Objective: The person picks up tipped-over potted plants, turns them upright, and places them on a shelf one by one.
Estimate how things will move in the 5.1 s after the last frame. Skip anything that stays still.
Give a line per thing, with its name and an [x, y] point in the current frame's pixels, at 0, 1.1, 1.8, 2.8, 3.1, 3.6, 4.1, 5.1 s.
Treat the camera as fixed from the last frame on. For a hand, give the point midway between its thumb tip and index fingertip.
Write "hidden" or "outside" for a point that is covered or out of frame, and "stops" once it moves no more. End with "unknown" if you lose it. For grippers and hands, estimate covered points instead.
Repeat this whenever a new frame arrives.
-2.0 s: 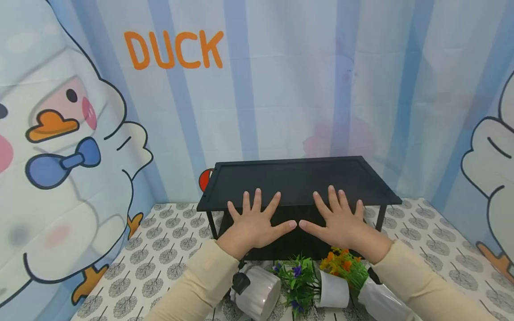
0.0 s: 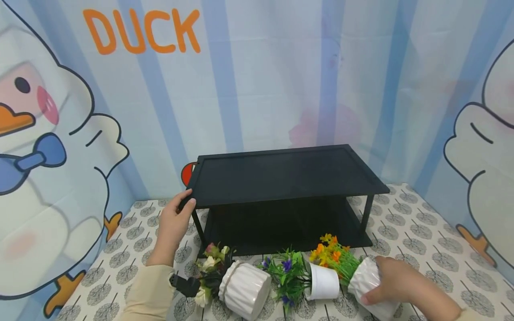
white ceramic pot with yellow and orange flowers: [363, 278] [362, 278] [366, 263] [361, 260] [363, 264] [373, 277] [381, 282] [382, 283]
right hand: [359, 267] [360, 267] [364, 254] [361, 254] [361, 260] [368, 271] [372, 281] [381, 278]

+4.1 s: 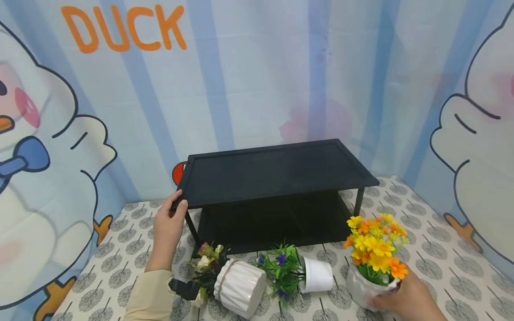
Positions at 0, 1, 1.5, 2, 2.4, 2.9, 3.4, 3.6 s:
white ceramic pot with yellow and orange flowers: [373, 273] [375, 274] [374, 273] [375, 265] [374, 238] [378, 188] [367, 161] [360, 154]
right hand: [365, 273] [374, 270] [372, 268] [373, 262] [370, 242] [375, 199] [364, 177] [358, 172]

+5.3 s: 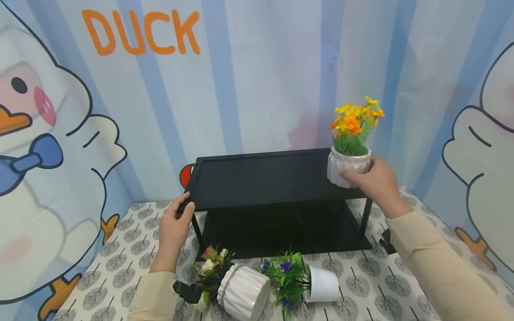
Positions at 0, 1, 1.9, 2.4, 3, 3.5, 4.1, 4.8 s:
small white pot with purple flowers: [307, 283] [307, 283] [308, 282] [308, 282] [308, 280] [306, 265] [307, 264] [299, 265]

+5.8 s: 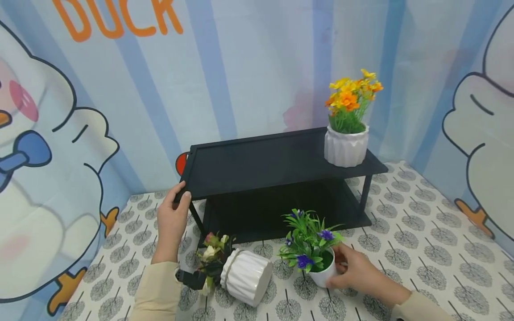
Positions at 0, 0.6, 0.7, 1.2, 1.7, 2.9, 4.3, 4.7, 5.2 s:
small white pot with purple flowers: [316, 254] [321, 259] [322, 260] [324, 262] [325, 261] [321, 245] [312, 164] [299, 149] [287, 142]
right hand: [320, 259] [323, 259] [323, 260] [323, 261] [322, 266] [317, 250] [309, 174] [298, 164] [288, 158]

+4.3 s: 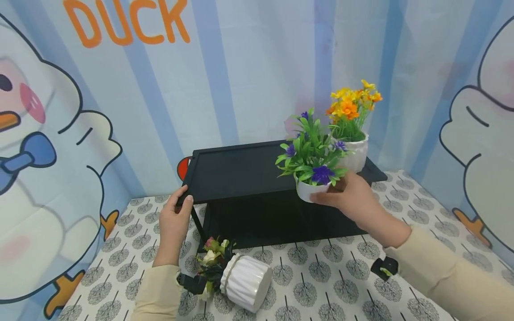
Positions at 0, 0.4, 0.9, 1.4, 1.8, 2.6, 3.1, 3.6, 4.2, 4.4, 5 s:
small white pot with purple flowers: [313, 169] [300, 155] [288, 148] stops
right hand: [310, 180] [299, 169] [289, 164] [287, 166] [287, 167] [271, 188] [242, 237] [232, 268] [236, 269] [237, 267] [241, 266]

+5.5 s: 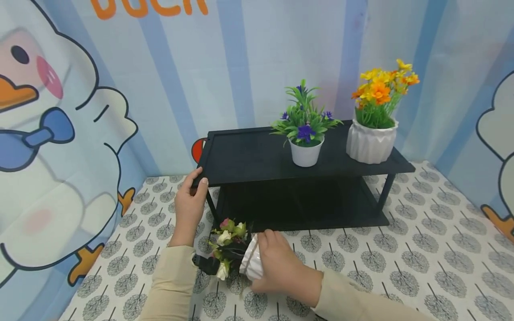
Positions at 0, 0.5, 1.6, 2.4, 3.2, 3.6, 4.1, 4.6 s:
white ribbed pot with pink and cream roses: [248, 255] [251, 246] [260, 245] [275, 253] [277, 254] [278, 254] [278, 250] [273, 250]
right hand: [257, 252] [260, 243] [271, 242] [284, 254] [288, 254] [287, 255] [287, 251] [283, 247]

